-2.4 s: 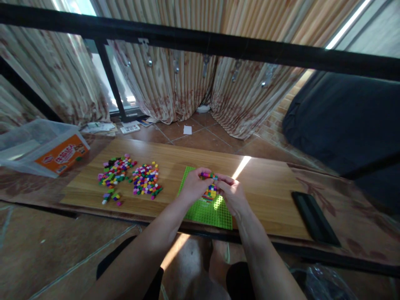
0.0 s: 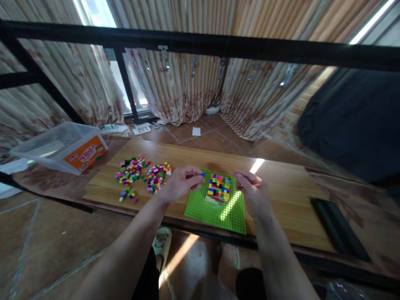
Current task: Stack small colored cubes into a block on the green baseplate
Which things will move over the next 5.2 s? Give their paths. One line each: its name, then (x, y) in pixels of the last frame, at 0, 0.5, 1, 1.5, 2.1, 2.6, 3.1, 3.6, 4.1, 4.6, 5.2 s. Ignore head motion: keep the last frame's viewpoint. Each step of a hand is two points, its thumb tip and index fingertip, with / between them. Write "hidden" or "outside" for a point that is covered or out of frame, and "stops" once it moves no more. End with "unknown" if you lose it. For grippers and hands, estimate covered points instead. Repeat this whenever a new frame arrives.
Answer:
blue cube: (203, 174) (223, 179) (224, 180) (224, 180) (225, 180) hidden hidden hidden hidden hidden hidden
left hand: (205, 178)/(204, 178) (224, 180)/(222, 184) (212, 173)/(211, 171) (220, 178)/(218, 170) (221, 179)/(220, 173) (224, 178)/(222, 176) (225, 180)/(222, 176) (226, 180)/(224, 178) (218, 177)/(216, 172) (152, 183)/(157, 183) (161, 185)/(162, 185)
right hand: (236, 175)/(234, 173) (221, 184)/(220, 177) (225, 182)/(222, 178) (226, 184)/(224, 178) (231, 177)/(229, 175) (228, 177)/(226, 176) (226, 177)/(224, 177) (226, 181)/(227, 179) (225, 181)/(227, 180) stops

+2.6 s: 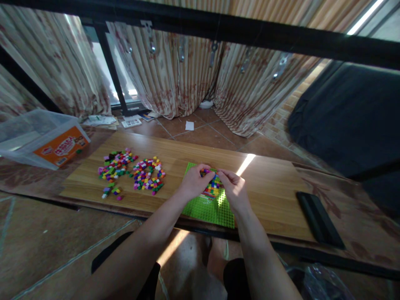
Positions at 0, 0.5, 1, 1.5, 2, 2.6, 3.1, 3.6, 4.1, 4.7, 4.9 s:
yellow cube: hidden hidden hidden hidden hidden hidden (193, 171) (209, 175) (211, 175) hidden hidden
left hand: (214, 174)/(212, 171) (214, 175)/(213, 172) (216, 176)/(214, 174) (208, 172)/(206, 168) (139, 179)/(145, 179) (149, 181)/(149, 181) (191, 173)/(196, 170) (209, 177)/(214, 176) (210, 178)/(215, 176) (205, 176)/(212, 166) (196, 171)/(201, 162)
right hand: (218, 172)/(216, 171) (216, 172)/(215, 173) (216, 176)/(218, 174) (215, 177)/(217, 176) (213, 176)/(215, 175) (212, 176)/(215, 175) (217, 172)/(214, 174) (218, 170)/(214, 173) (219, 170)/(213, 174) (210, 173)/(210, 173) (209, 173)/(211, 172)

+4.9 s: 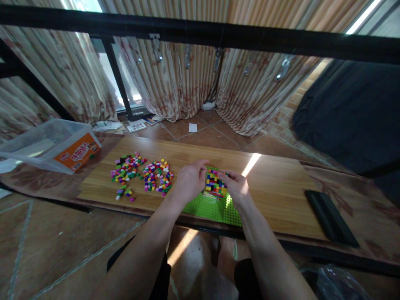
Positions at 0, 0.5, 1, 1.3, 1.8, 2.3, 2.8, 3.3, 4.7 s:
left hand: (204, 171)/(209, 162) (171, 164)/(173, 159) (158, 174)/(164, 169) (144, 168)/(148, 163) (148, 174)/(153, 171) (154, 168)/(158, 164) (149, 166)/(156, 162) (139, 182)/(144, 180) (213, 177)/(219, 165)
right hand: (216, 173)/(218, 172) (218, 173)/(219, 173) (225, 173)/(224, 175) (226, 174)/(226, 176) (225, 175)/(227, 176) (225, 175)/(226, 176) (225, 175)/(226, 176) (225, 175)/(226, 176) (224, 171)/(222, 173)

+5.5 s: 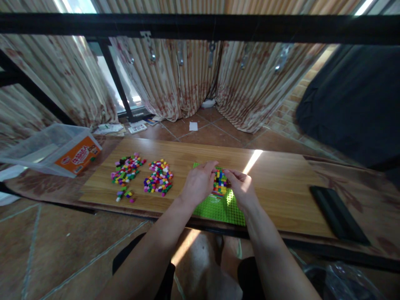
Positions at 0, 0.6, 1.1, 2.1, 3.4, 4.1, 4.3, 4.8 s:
white cube: hidden hidden hidden hidden hidden (170, 164) (197, 167) (213, 170)
left hand: (213, 174)/(219, 164) (213, 173)/(216, 165) (214, 172)/(214, 166) (213, 173)/(214, 164) (149, 177)/(153, 176) (171, 167)/(171, 168) (197, 171)/(197, 170) (214, 173)/(214, 173)
right hand: (224, 169)/(221, 172) (218, 171)/(218, 170) (218, 170)/(218, 169) (218, 169)/(216, 170) (227, 170)/(227, 170) (228, 167)/(227, 167) (219, 169)/(217, 167) (216, 172)/(214, 172)

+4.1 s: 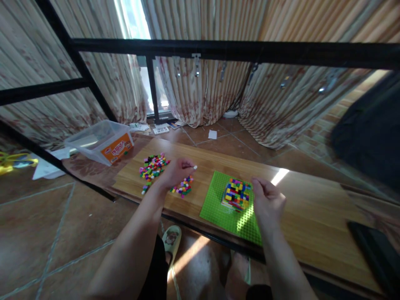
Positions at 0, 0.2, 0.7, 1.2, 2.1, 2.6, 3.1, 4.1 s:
white cube: (195, 167) (222, 175) (239, 181) (242, 183) (239, 185) hidden hidden hidden
left hand: (196, 170)/(195, 171) (222, 178)/(222, 177) (240, 184)/(240, 184) (226, 179)/(230, 180) (230, 187)/(239, 187) (230, 186)/(239, 187) (229, 186)/(237, 185) (233, 182)/(238, 182)
right hand: (253, 180)/(252, 181) (245, 181)/(243, 178) (242, 184)/(239, 183) (246, 184)/(242, 183) (242, 187)/(239, 185) (246, 181)/(246, 178) (238, 182)/(240, 180) (246, 180)/(242, 181)

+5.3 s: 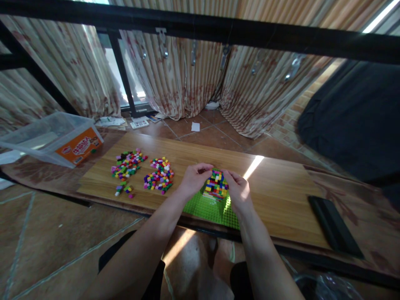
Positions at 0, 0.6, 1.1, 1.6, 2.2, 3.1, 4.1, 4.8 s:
white cube: hidden hidden hidden hidden hidden hidden (212, 170) (222, 172)
left hand: (213, 173)/(215, 168) (217, 173)/(218, 171) (219, 174)/(218, 171) (213, 166)/(214, 167) (154, 170)/(159, 167) (165, 170)/(169, 171) (213, 174)/(213, 174) (211, 172)/(213, 167)

